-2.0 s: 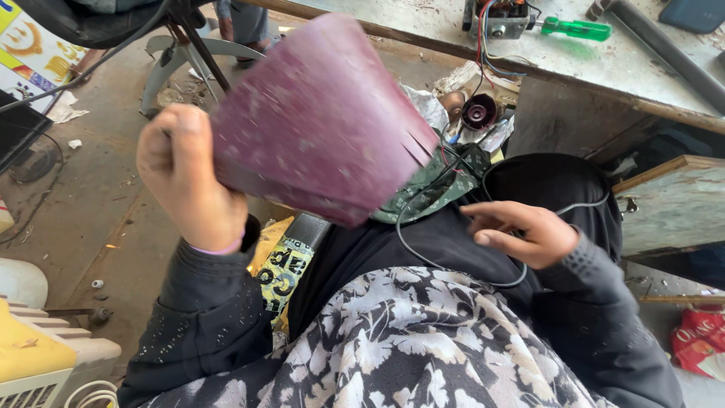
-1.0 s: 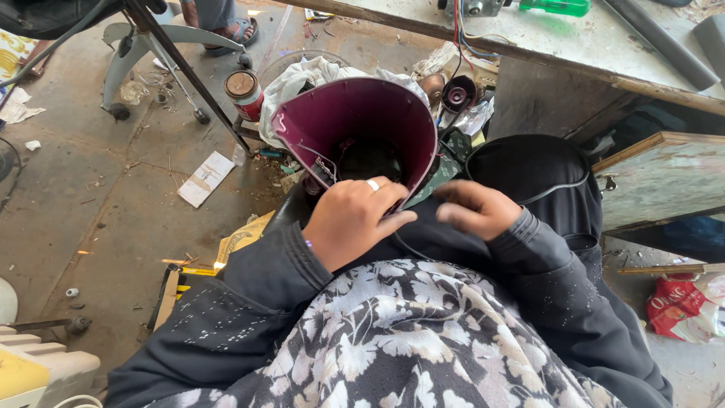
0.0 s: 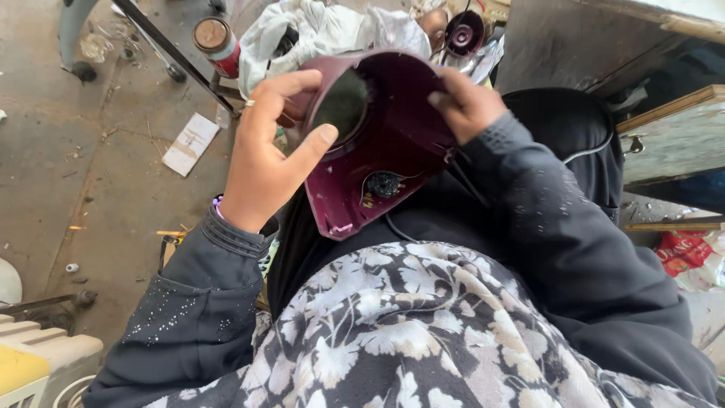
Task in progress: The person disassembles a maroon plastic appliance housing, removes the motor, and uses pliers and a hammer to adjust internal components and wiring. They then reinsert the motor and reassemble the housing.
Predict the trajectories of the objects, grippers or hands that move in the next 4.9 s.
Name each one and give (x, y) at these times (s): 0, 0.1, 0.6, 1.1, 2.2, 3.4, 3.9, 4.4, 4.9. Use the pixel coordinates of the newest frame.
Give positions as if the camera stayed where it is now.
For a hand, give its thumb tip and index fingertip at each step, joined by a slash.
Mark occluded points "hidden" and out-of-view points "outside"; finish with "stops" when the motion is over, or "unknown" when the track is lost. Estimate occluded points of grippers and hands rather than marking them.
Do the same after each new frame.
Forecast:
maroon plastic appliance housing: (372, 136) (374, 134) (369, 122) (346, 111) (348, 122) (347, 125) (348, 126) (349, 128) (353, 138)
left hand: (329, 131)/(314, 80) (336, 121)/(324, 77) (332, 71)/(351, 31) (277, 51)/(291, 14) (399, 173)/(398, 117) (400, 153)/(392, 112) (400, 155)/(393, 113) (393, 157)/(394, 113) (363, 123)/(373, 121)
right hand: (435, 94)/(436, 66) (428, 92)/(424, 68) (420, 152)/(409, 128) (416, 166)/(417, 144) (435, 143)/(423, 140) (425, 152)/(421, 137) (426, 152)/(421, 138) (426, 152)/(420, 136) (425, 154)/(419, 132)

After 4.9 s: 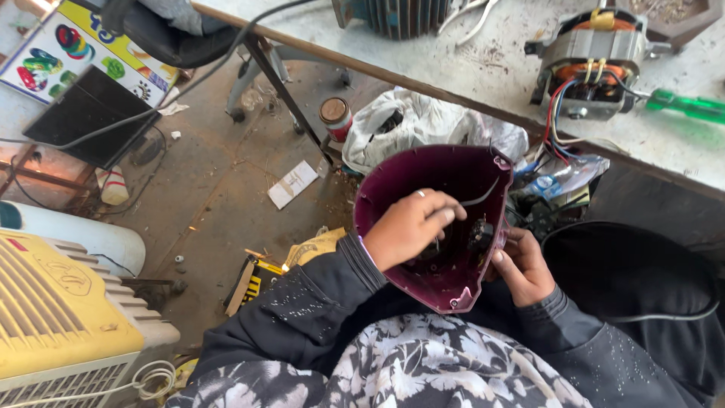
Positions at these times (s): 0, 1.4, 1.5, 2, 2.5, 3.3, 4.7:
maroon plastic appliance housing: (435, 224) (420, 221) (424, 229) (428, 237) (421, 223) (420, 228) (418, 222)
left hand: (448, 217)/(457, 216) (468, 257)/(481, 223) (470, 269)/(486, 235) (478, 284)/(495, 250) (475, 277)/(498, 236) (473, 276)/(487, 241) (476, 261)/(476, 227)
right hand: (498, 253)/(496, 232) (488, 272)/(489, 251) (489, 286)/(487, 259) (488, 304)/(481, 254) (482, 292)/(483, 253) (486, 294)/(481, 252) (480, 277)/(494, 248)

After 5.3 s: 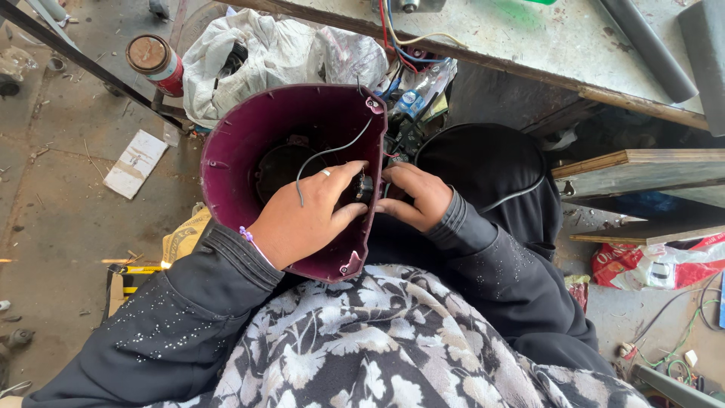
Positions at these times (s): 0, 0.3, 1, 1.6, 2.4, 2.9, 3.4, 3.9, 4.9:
maroon plastic appliance housing: (294, 176) (294, 174) (306, 170) (338, 205) (332, 192) (331, 181) (341, 174) (369, 193) (326, 199)
long-nose metal pliers: outside outside outside outside outside outside (359, 94) (477, 178) (411, 231)
left hand: (362, 209)/(361, 162) (360, 209)/(361, 157) (279, 132)/(255, 74) (293, 137)/(296, 124) outside outside (252, 55)/(271, 74) (364, 142)/(360, 132) (343, 188)/(341, 141)
right hand: (376, 211)/(380, 178) (377, 205)/(376, 176) (384, 195)/(380, 159) (393, 192)/(389, 142) (385, 180)/(397, 123) (376, 179)/(388, 119) (381, 177)/(407, 119) (486, 175)/(442, 137) (429, 234)/(406, 228)

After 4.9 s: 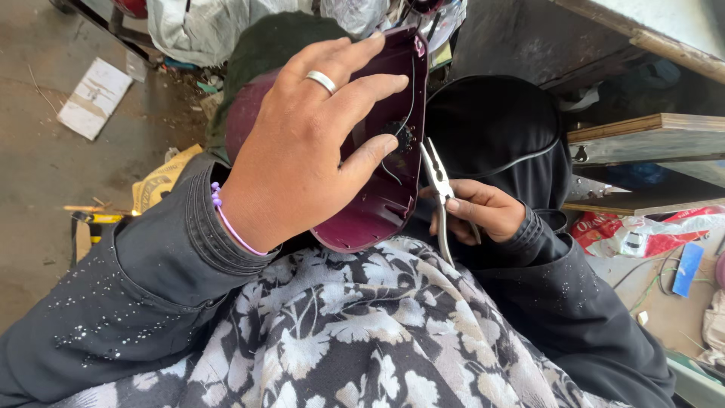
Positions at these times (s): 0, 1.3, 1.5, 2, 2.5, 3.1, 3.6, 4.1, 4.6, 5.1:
maroon plastic appliance housing: (368, 153) (359, 150) (362, 153) (378, 166) (373, 153) (323, 185) (309, 166) (318, 138) (341, 161) (351, 141)
long-nose metal pliers: (443, 195) (436, 200) (441, 201) (456, 187) (456, 185) (465, 188) (506, 248) (492, 158) outside outside
left hand: (387, 140)/(396, 81) (384, 136)/(382, 92) (379, 127)/(377, 74) (399, 131)/(396, 61) (362, 104)/(338, 19) (304, 92)/(325, 72) (286, 77)/(303, 54) (273, 47)/(281, 21) (312, 57)/(322, 36) (302, 41)/(308, 16)
right hand: (453, 200)/(426, 192) (449, 216)/(422, 200) (458, 230)/(429, 201) (465, 213)/(447, 178) (462, 200)/(448, 169) (460, 216)/(448, 176) (471, 231)/(459, 202) (467, 185)/(477, 144) outside outside

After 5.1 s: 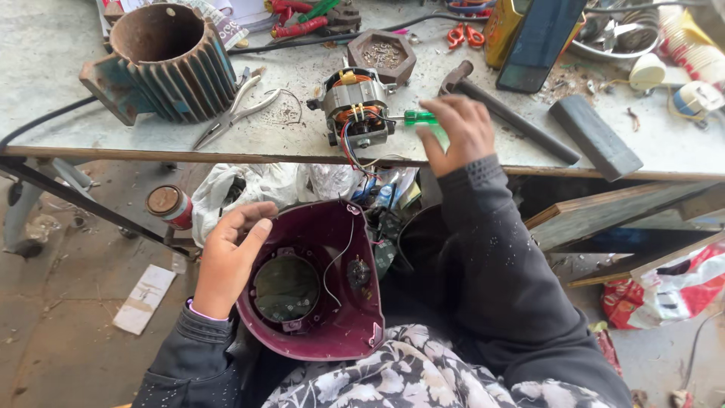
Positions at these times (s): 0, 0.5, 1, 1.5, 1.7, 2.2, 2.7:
maroon plastic appliance housing: (312, 280) (306, 280) (299, 279) (294, 275) (294, 273) (289, 262) (285, 268)
small electric motor with colored wires: (356, 108) (321, 95) (272, 72) stops
green-handled screwdriver: (415, 118) (415, 118) (415, 118) (415, 91) (475, 51) (560, 50) (607, 83)
left hand: (266, 224)/(269, 207) (268, 231)/(274, 217) (262, 231)/(268, 217) (251, 229)/(259, 216) (248, 243)/(257, 215) (244, 255)/(253, 226) (216, 272)/(220, 245)
right hand: (413, 130)/(419, 101) (345, 137)/(350, 99) (355, 98)/(361, 59) (420, 94)/(413, 90) (485, 71)/(475, 62) (562, 72)/(561, 62) (383, 98)/(376, 79)

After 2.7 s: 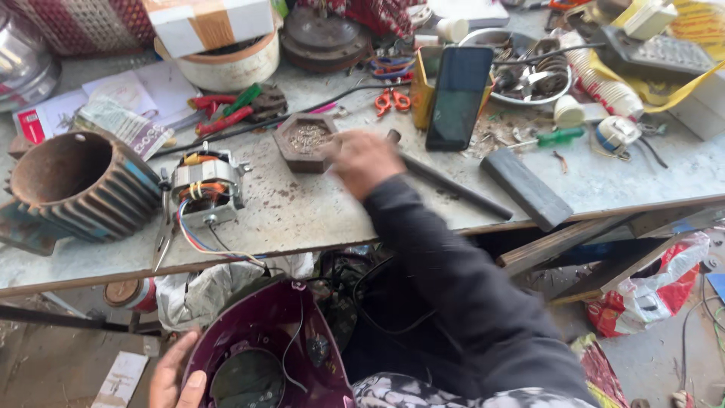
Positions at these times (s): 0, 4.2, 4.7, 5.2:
maroon plastic appliance housing: (265, 354) hidden hidden (357, 141)
claw hammer with dark handle: (445, 181) (402, 226) (431, 195) (514, 231)
right hand: (342, 169)/(332, 153) (424, 271)/(427, 230) (424, 244)/(429, 208) (492, 286)/(502, 247)

